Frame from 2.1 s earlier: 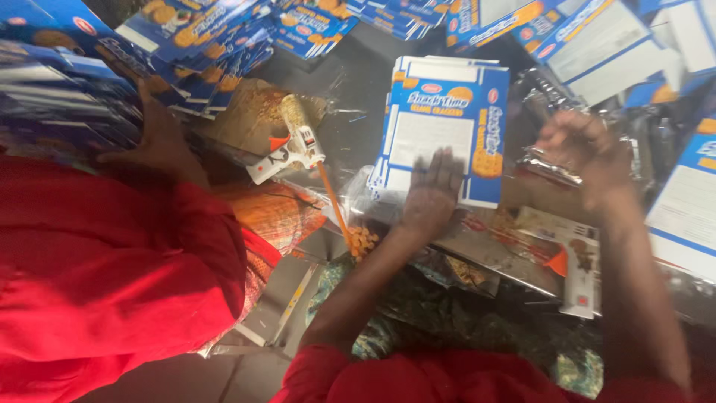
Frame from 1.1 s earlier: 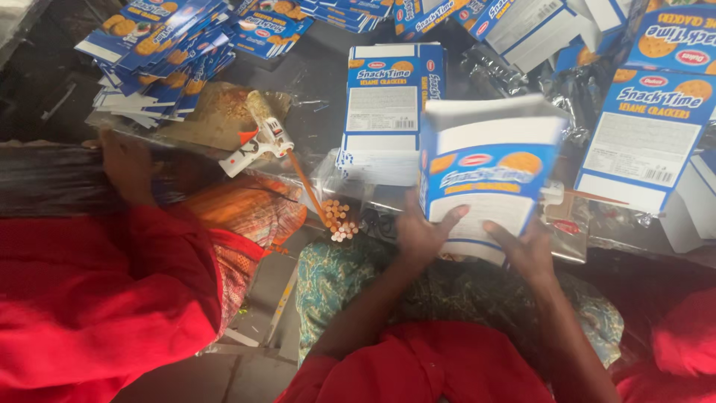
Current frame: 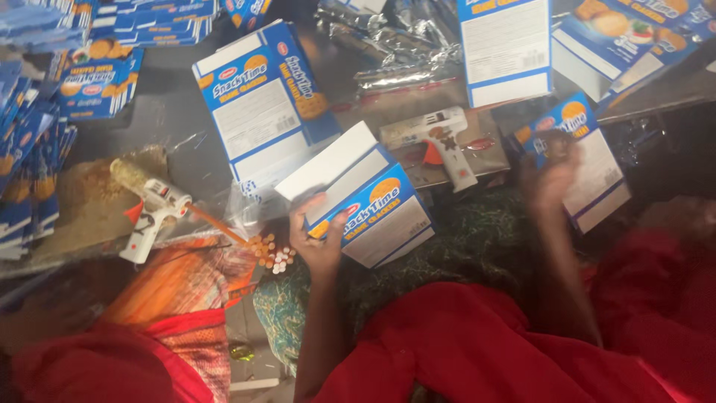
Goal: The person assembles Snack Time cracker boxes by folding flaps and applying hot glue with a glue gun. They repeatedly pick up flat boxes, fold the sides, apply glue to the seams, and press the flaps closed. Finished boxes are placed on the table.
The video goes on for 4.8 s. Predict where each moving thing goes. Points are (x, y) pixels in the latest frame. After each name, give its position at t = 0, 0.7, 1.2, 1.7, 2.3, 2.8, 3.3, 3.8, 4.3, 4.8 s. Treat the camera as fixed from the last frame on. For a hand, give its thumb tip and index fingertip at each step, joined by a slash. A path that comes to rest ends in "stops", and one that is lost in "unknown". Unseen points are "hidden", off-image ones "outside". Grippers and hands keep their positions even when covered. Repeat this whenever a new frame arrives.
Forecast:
blue Snack Time cracker box: (364, 204) (374, 212) (372, 211) (373, 208) (374, 208) (379, 206) (377, 201) (379, 197) (385, 204) (396, 210)
blue Snack Time cracker box: (576, 162) (571, 161) (645, 143) hidden hidden hidden hidden hidden hidden hidden
white hot glue gun: (436, 134) (436, 134) (436, 134) (436, 134) (437, 152) (453, 176) (426, 207) (434, 196) (450, 134) (422, 150)
left hand: (344, 213)/(323, 200) (365, 219)/(342, 200) (370, 216)/(338, 198) (371, 217)/(338, 199) (374, 213)/(339, 200) (382, 216)/(349, 204) (391, 220)/(358, 207) (393, 218)/(356, 204) (382, 217)/(356, 203) (380, 217)/(375, 205)
right hand: (525, 150)/(534, 135) (524, 151)/(543, 122) (597, 111)/(626, 87) (427, 13)/outside (451, 155)/(444, 151) (463, 209)/(448, 189) (427, 232)/(427, 204) (444, 226)/(440, 198) (458, 144)/(472, 145) (425, 186)/(414, 176)

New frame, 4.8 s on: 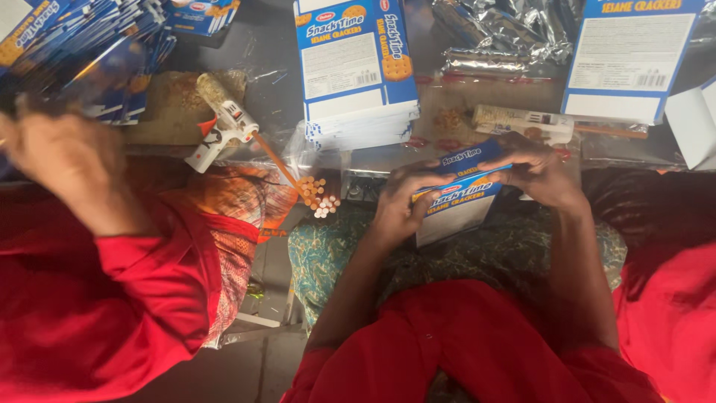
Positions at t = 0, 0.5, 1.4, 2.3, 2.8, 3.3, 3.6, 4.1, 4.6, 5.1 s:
white hot glue gun: (528, 125) (528, 125) (528, 125) (528, 125) (528, 125) (519, 143) (534, 150) (479, 205) (491, 208) (528, 146)
blue Snack Time cracker box: (354, 56) (354, 56) (418, 124) (447, 192) (454, 202) (424, 185) (422, 186) (418, 182) (411, 183) (415, 202)
left hand: (439, 193)/(440, 180) (368, 171)/(358, 158) (403, 182)/(398, 164) (406, 184)/(412, 168) (434, 201)/(426, 175) (425, 182)/(401, 159) (431, 188)/(401, 162) (443, 197)/(414, 173) (442, 198)/(413, 171) (431, 195)/(408, 171)
right hand: (493, 179)/(486, 165) (463, 52)/(464, 23) (439, 169)/(473, 119) (479, 195)/(472, 172) (500, 177)/(503, 163) (542, 157)/(538, 144) (527, 188)/(520, 155) (466, 237)/(470, 213) (483, 234)/(486, 206) (518, 158)/(539, 171)

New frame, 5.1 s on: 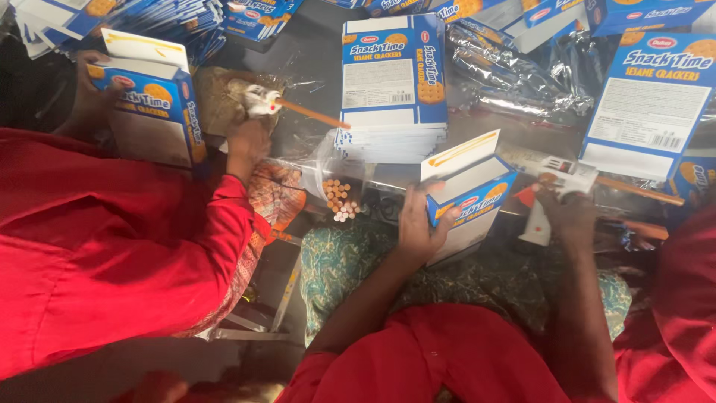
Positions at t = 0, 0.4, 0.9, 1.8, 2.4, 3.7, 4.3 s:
white hot glue gun: (552, 179) (560, 171) (560, 171) (560, 171) (560, 171) (562, 182) (529, 222)
blue Snack Time cracker box: (467, 197) (491, 199) (544, 36) (571, 35) stops
blue Snack Time cracker box: (393, 74) (393, 74) (393, 74) (430, 139) (446, 196) (465, 201) (476, 188)
left hand: (457, 209)/(439, 183) (451, 205)/(437, 187) (414, 188)/(406, 174) (414, 193)/(409, 172) (415, 182)/(371, 152) (466, 210)/(441, 177) (473, 216)/(451, 185)
right hand: (536, 193)/(553, 209) (504, 199)/(501, 179) (561, 44)/(565, 40) (464, 195)/(504, 141) (478, 227)/(484, 196) (547, 202)/(543, 178) (494, 255)/(498, 236)

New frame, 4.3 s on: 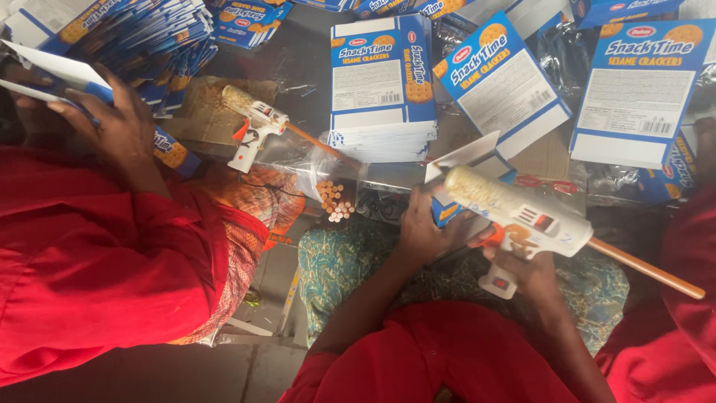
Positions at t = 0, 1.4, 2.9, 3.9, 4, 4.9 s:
white hot glue gun: (520, 218) (548, 164) stops
blue Snack Time cracker box: (470, 188) (485, 204) outside outside stops
blue Snack Time cracker box: (381, 76) (381, 76) (381, 76) (381, 76) (421, 107) (467, 195)
left hand: (467, 216)/(444, 186) (456, 214)/(444, 188) (401, 195)/(403, 187) unknown
right hand: (491, 254)/(493, 235) (537, 175)/(567, 182) (531, 28)/(533, 15) (380, 130)/(385, 117) (394, 169)/(398, 149) (476, 219)/(482, 170)

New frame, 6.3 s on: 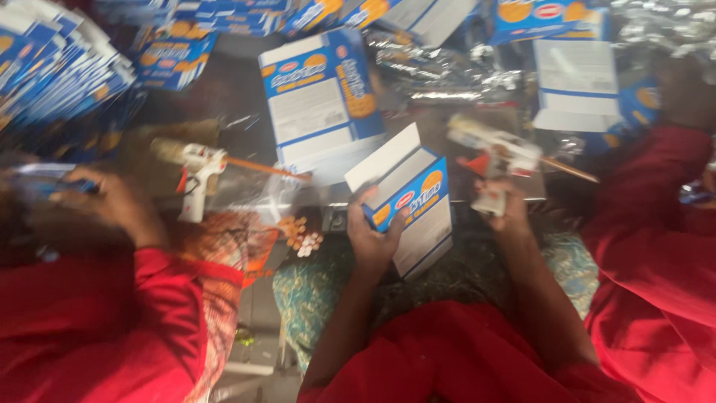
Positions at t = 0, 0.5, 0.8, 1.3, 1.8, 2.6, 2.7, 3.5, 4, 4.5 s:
white hot glue gun: (498, 151) (468, 213) (498, 192) (511, 159) (477, 149) stops
blue Snack Time cracker box: (405, 204) (401, 200) (400, 204) (406, 206) (427, 214) hidden hidden hidden hidden hidden
blue Snack Time cracker box: (320, 98) (320, 98) (320, 98) (320, 98) (320, 98) (320, 98) (320, 98) (373, 166) (397, 207) (433, 225)
left hand: (404, 211)/(375, 190) (419, 218)/(389, 207) (419, 220)/(388, 200) (419, 218)/(388, 198) (410, 226)/(373, 208) (360, 205)/(355, 192) (358, 204)/(352, 192) (372, 214)/(371, 203) (366, 213)/(323, 187) (420, 244)/(405, 215)
right hand: (489, 183)/(478, 154) (452, 255)/(449, 233) (464, 227)/(467, 204) (482, 185)/(492, 164) (473, 192)/(467, 156) (385, 80)/(388, 60) (352, 145)/(349, 112) (408, 205)/(441, 144) (438, 222)/(442, 177) (471, 199)/(474, 183)

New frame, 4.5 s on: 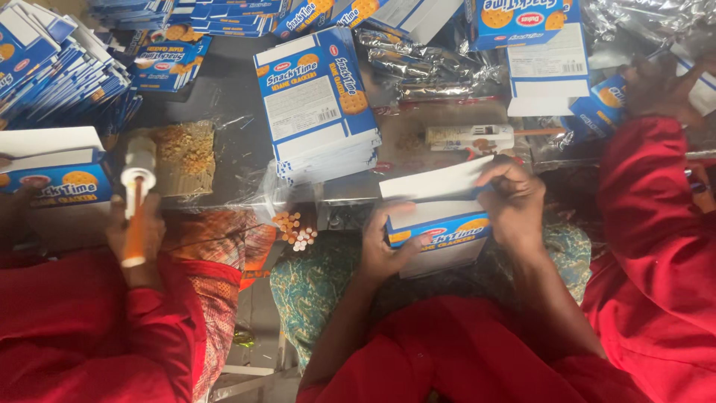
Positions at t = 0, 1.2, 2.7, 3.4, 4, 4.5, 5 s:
white hot glue gun: (475, 140) (470, 208) (483, 146) stops
blue Snack Time cracker box: (439, 218) (403, 188) (429, 209) hidden hidden hidden hidden
blue Snack Time cracker box: (315, 95) (315, 95) (315, 95) (315, 95) (338, 164) (398, 164) (424, 212)
left hand: (425, 237)/(410, 208) (419, 216)/(389, 195) (409, 209)/(408, 196) (357, 194)/(349, 183) (332, 197)/(333, 180) (381, 197)/(346, 183) (383, 215)/(382, 198)
right hand: (477, 193)/(480, 177) (455, 252)/(450, 227) (455, 195)/(444, 178) (364, 149)/(362, 117) (416, 214)/(403, 195) (421, 201)/(429, 170) (450, 213)/(443, 193)

